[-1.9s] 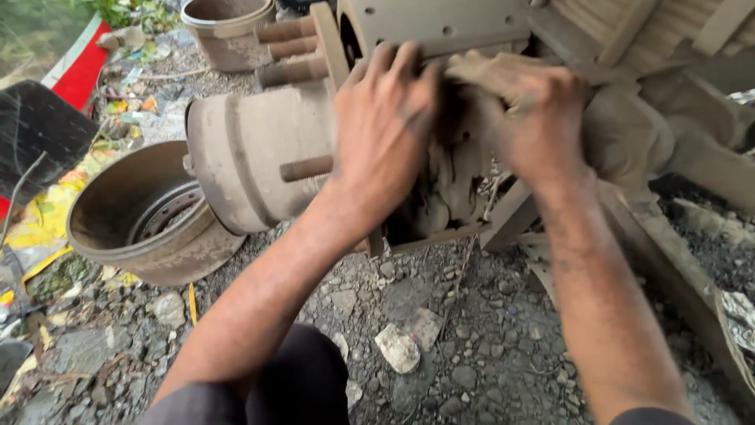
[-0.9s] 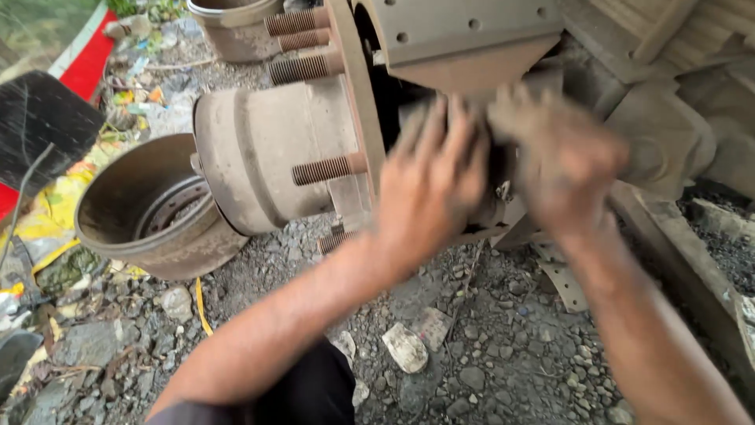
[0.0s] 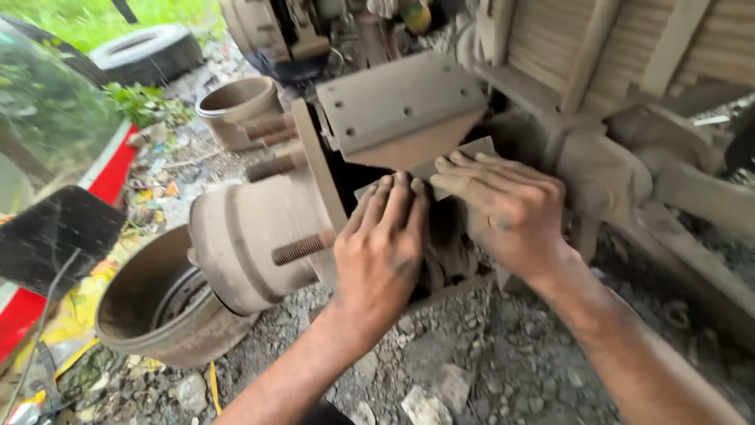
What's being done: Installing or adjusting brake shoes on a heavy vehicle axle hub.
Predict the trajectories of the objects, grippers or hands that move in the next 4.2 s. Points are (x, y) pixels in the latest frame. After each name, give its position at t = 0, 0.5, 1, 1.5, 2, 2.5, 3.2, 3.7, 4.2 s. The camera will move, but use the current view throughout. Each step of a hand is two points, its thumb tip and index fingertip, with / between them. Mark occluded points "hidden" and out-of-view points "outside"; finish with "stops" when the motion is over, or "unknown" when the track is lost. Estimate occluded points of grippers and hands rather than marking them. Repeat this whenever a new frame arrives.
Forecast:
grey sandpaper strip: (427, 171) (403, 146) (459, 121) (437, 131) (423, 149) (440, 194) (424, 177) (442, 145) (463, 146)
left hand: (405, 213)/(413, 176) (383, 195)/(389, 152) (432, 169)/(441, 132) (416, 173)/(422, 140) (399, 188)/(409, 153) (431, 237)/(431, 200) (404, 208)/(412, 178) (414, 184)/(424, 151) (437, 180)/(445, 146)
right hand: (471, 180)/(436, 167) (441, 154)/(410, 148) (492, 121)/(469, 120) (464, 129)/(443, 129) (452, 145)/(433, 145) (474, 190)/(453, 189) (460, 174)/(437, 175) (471, 148)/(453, 148) (488, 142)/(468, 144)

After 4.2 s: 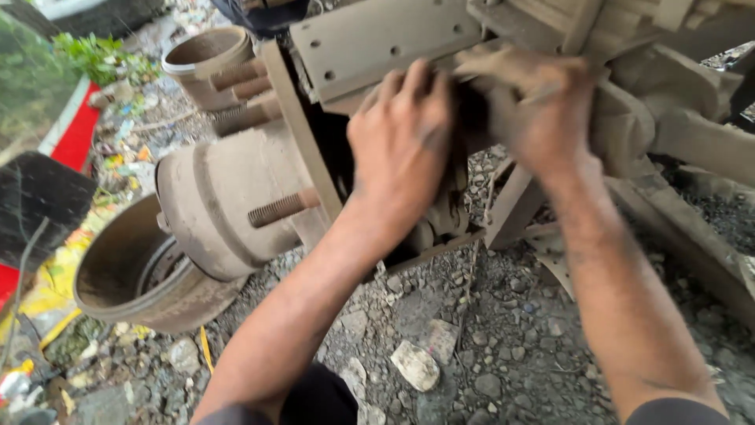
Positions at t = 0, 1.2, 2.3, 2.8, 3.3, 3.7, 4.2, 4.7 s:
grey sandpaper strip: (452, 67) (428, 62) (421, 80) (422, 55) (381, 75) (408, 73) (438, 54) (411, 65)
left hand: (423, 110)/(432, 68) (413, 124)/(416, 78) (410, 124)/(403, 98) (407, 108)/(405, 68) (373, 124)/(372, 85) (396, 122)/(394, 89) (419, 110)/(416, 76) (391, 113)/(392, 73)
right hand: (480, 63)/(457, 64) (463, 73)/(440, 76) (450, 79)/(428, 77) (455, 56)/(431, 56) (420, 65)/(400, 70) (447, 60)/(430, 68) (458, 56)/(449, 57) (440, 57)/(426, 61)

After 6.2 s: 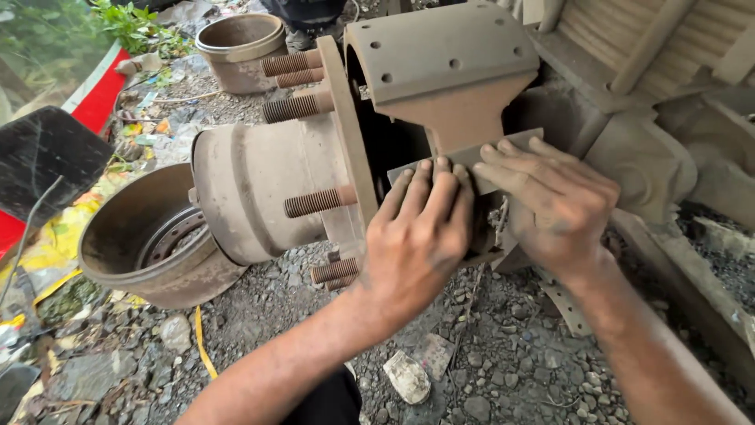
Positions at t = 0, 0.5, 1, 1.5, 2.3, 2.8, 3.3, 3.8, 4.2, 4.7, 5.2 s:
grey sandpaper strip: (466, 157) (467, 136) (470, 106) (490, 83) (452, 169) (451, 138) (467, 97) (455, 90) (471, 89) (463, 88) (465, 115)
left hand: (451, 205)/(456, 164) (453, 179)/(455, 139) (450, 145)/(456, 114) (467, 132)/(473, 93) (437, 207)/(441, 168) (439, 186)/(444, 142) (447, 144)/(454, 104) (443, 140)/(441, 111) (456, 136)/(454, 104) (447, 133)/(453, 105) (451, 159)/(457, 126)
right hand: (513, 156)/(483, 160) (515, 127)/(482, 130) (516, 106)/(491, 101) (515, 85)/(500, 88) (485, 173)/(469, 165) (497, 138)/(469, 136) (511, 104)/(482, 95) (489, 103)/(471, 96) (493, 92)/(473, 91) (503, 90)/(481, 83) (512, 122)/(483, 118)

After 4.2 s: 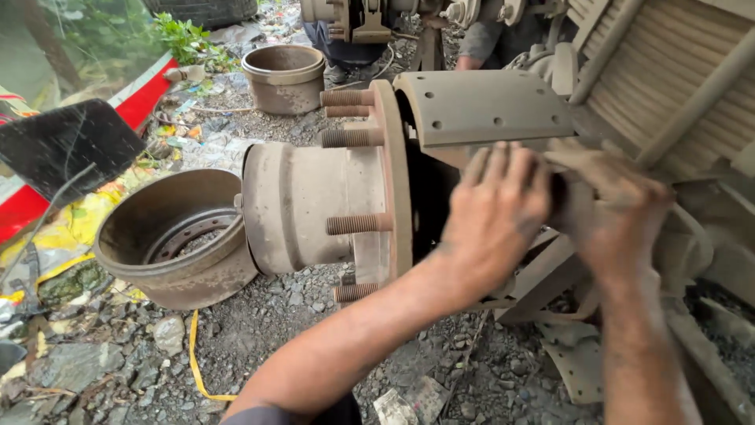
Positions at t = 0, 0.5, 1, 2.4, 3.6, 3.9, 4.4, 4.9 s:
grey sandpaper strip: (543, 148) (534, 145) (533, 171) (562, 145) (537, 147) (544, 179) (552, 166) (544, 151)
left hand: (519, 189)/(523, 158) (510, 184)/(522, 159) (510, 209)/(523, 180) (531, 178)/(546, 151) (505, 179)/(528, 149) (511, 223)/(535, 186) (508, 207)/(537, 177) (509, 189)/(526, 162)
right hand: (564, 154)/(544, 150) (574, 154)/(553, 144) (580, 186)/(551, 177) (596, 156)/(576, 152) (569, 156)/(548, 148) (573, 196)/(553, 183) (583, 190)/(557, 178) (588, 183)/(558, 169)

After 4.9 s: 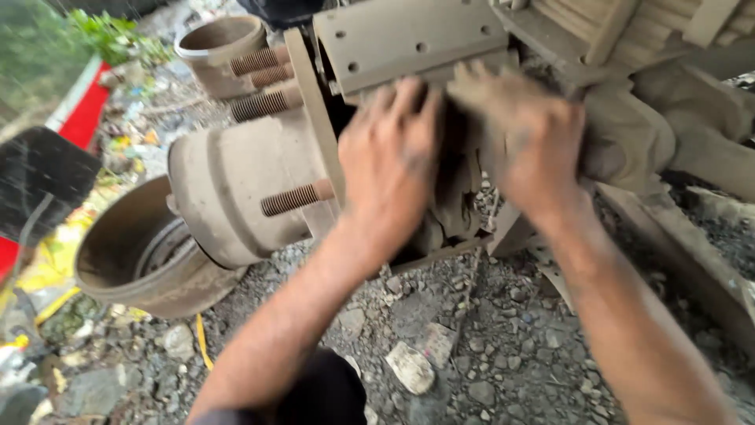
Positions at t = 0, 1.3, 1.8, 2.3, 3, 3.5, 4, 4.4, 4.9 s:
grey sandpaper strip: (439, 77) (441, 57) (442, 91) (455, 83) (431, 79) (478, 52) (421, 73) (401, 74) (468, 64)
left hand: (420, 128)/(428, 95) (422, 114)/(430, 75) (428, 135)/(432, 102) (434, 124)/(440, 97) (404, 134)/(417, 87) (450, 103)/(463, 63) (397, 126)/(410, 79) (380, 120)/(393, 83) (436, 126)/(451, 79)
right hand: (490, 98)/(458, 92) (485, 74)/(458, 59) (485, 103)/(459, 88) (501, 88)/(473, 93) (464, 80)/(442, 78) (512, 52)/(491, 53) (457, 77)/(433, 73) (451, 78)/(426, 69) (507, 74)/(477, 68)

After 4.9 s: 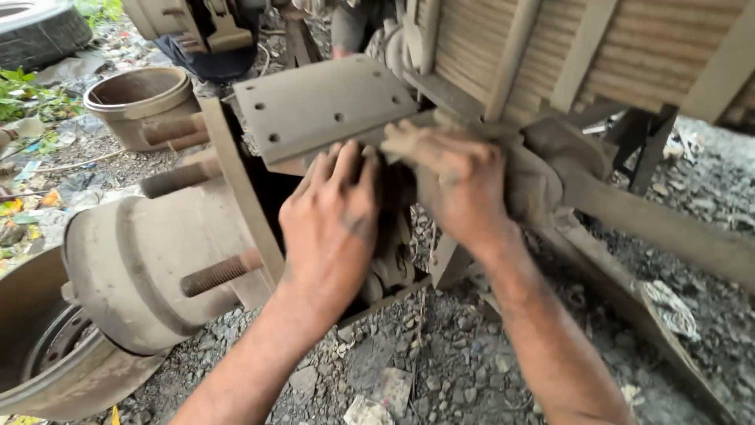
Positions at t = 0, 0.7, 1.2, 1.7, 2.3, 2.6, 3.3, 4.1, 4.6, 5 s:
grey sandpaper strip: (375, 138) (349, 162) (351, 176) (355, 169) (353, 142) (310, 170) (345, 145) (330, 162) (348, 171) (350, 170)
left hand: (353, 194)/(361, 152) (339, 216)/(341, 165) (344, 226)/(347, 186) (352, 225)/(346, 177) (394, 292)/(397, 243) (425, 306)/(443, 277) (343, 280)/(344, 227) (325, 217)/(319, 188) (349, 215)/(341, 192) (351, 214)/(341, 195)
right hand: (412, 146)/(384, 142) (394, 163)/(365, 159) (403, 181)/(366, 169) (397, 168)/(369, 164) (401, 128)/(378, 121) (365, 170)/(317, 145) (387, 142)/(360, 130) (368, 173)/(347, 160) (370, 171)/(355, 165) (375, 172)/(360, 167)

